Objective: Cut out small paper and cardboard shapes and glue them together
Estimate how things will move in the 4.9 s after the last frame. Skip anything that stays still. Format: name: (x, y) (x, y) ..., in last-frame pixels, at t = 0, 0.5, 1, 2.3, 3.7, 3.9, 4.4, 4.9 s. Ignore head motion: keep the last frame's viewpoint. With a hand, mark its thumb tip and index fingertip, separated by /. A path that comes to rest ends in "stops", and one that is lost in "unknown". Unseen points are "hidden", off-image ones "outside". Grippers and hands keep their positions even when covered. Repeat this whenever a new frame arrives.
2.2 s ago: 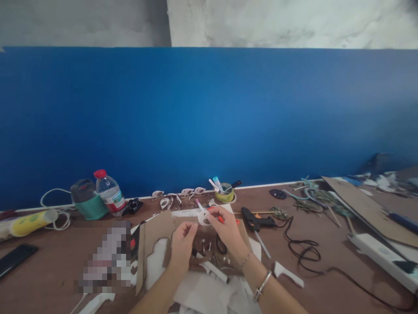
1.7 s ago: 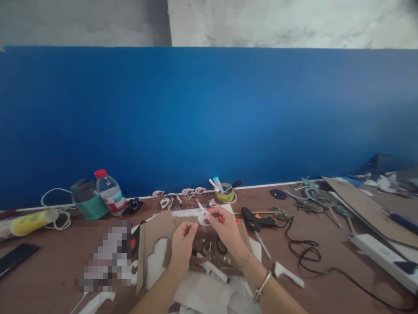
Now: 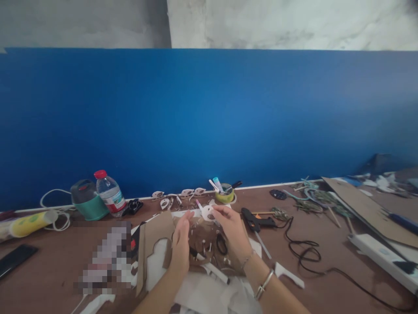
small white paper cutout: (208, 213) (203, 224) stops
left hand: (188, 220)/(192, 214) (184, 222)/(187, 215) (187, 224)/(190, 219) (200, 229)/(202, 230) (198, 230)/(200, 233) (197, 229)/(199, 232) (201, 232)/(204, 226) (198, 229)/(201, 225)
right hand: (212, 210)/(210, 210) (210, 221)/(207, 221) (209, 235)/(206, 236) (209, 228)/(205, 228) (210, 232)/(203, 235) (208, 230)/(203, 235) (208, 229)/(204, 229) (206, 229)/(202, 230)

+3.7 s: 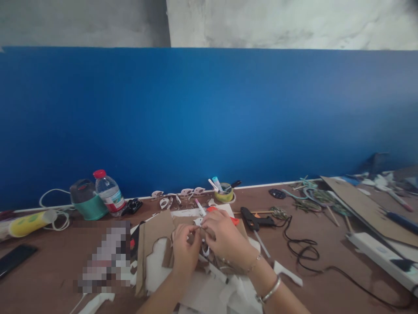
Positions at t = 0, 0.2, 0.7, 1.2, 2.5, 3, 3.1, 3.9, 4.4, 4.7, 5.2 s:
black hot glue gun: (253, 220) (253, 220) (253, 220) (253, 220) (253, 220) (253, 220) (253, 220) (252, 216) (253, 203) (229, 216) (223, 219)
right hand: (209, 232)/(203, 234) (208, 229)/(202, 235) (207, 228)/(204, 229) (206, 229)/(201, 230) (208, 228)/(208, 230) (206, 230)/(208, 234) (206, 228)/(206, 233) (266, 222)/(254, 212) (239, 209)/(240, 217) (221, 228)/(223, 228) (218, 231)/(219, 229)

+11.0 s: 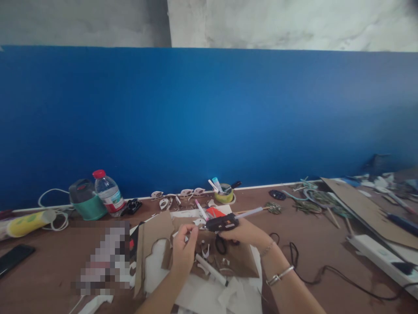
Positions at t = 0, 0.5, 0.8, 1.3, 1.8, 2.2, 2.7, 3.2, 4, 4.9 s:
small white paper cutout: (200, 223) (200, 223) (200, 223) (200, 223) (201, 223) (204, 213) (203, 216) stops
black hot glue gun: (223, 223) (248, 207) (253, 217) stops
right hand: (222, 236)/(226, 235) (247, 216)/(241, 208) (264, 223)/(254, 215) (212, 220)/(206, 213) (205, 230)/(201, 220) (207, 220)/(209, 211) (203, 224)/(206, 213) stops

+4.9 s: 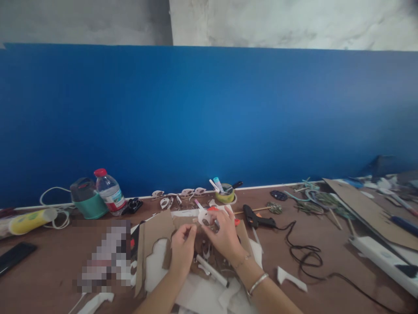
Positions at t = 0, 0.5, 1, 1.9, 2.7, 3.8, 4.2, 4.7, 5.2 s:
small white paper cutout: (203, 216) (203, 216) (203, 216) (203, 217) (207, 214) (193, 218) (188, 219) (189, 218) (192, 218)
black-handled scissors: (221, 245) (221, 245) (221, 245) (221, 245) (221, 245) (221, 232) (221, 224) (227, 215) (218, 233)
left hand: (196, 226)/(197, 230) (196, 226)/(197, 230) (196, 226)/(197, 231) (195, 226)/(197, 231) (194, 223)/(192, 217) (194, 223)/(190, 221) (191, 222)/(191, 225) (192, 221)/(190, 221) (194, 222)/(192, 219)
right hand: (206, 224)/(207, 216) (206, 224)/(207, 216) (206, 224)/(206, 216) (206, 224)/(207, 216) (212, 220)/(208, 209) (227, 239)/(226, 236) (226, 231)/(222, 231) (219, 211)/(219, 202) (211, 235)/(211, 236)

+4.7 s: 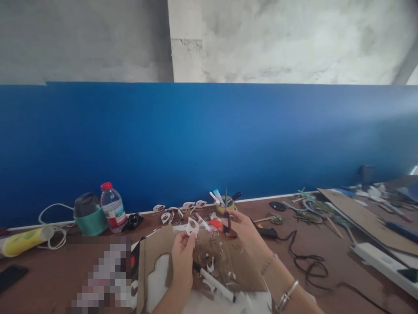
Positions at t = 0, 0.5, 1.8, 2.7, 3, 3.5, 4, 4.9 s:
small white paper cutout: (192, 228) (195, 227) (202, 231) stops
black-handled scissors: (228, 222) (220, 243) (219, 249) stops
left hand: (195, 232)/(192, 233) (196, 233)/(194, 231) (206, 238)/(200, 227) (203, 236)/(202, 228) (205, 236)/(204, 229) (202, 235)/(202, 229) stops
right hand: (220, 219)/(219, 213) (214, 245)/(214, 248) (212, 254)/(210, 253) (212, 252)/(211, 252) (212, 252)/(210, 252) (209, 252)/(212, 255) stops

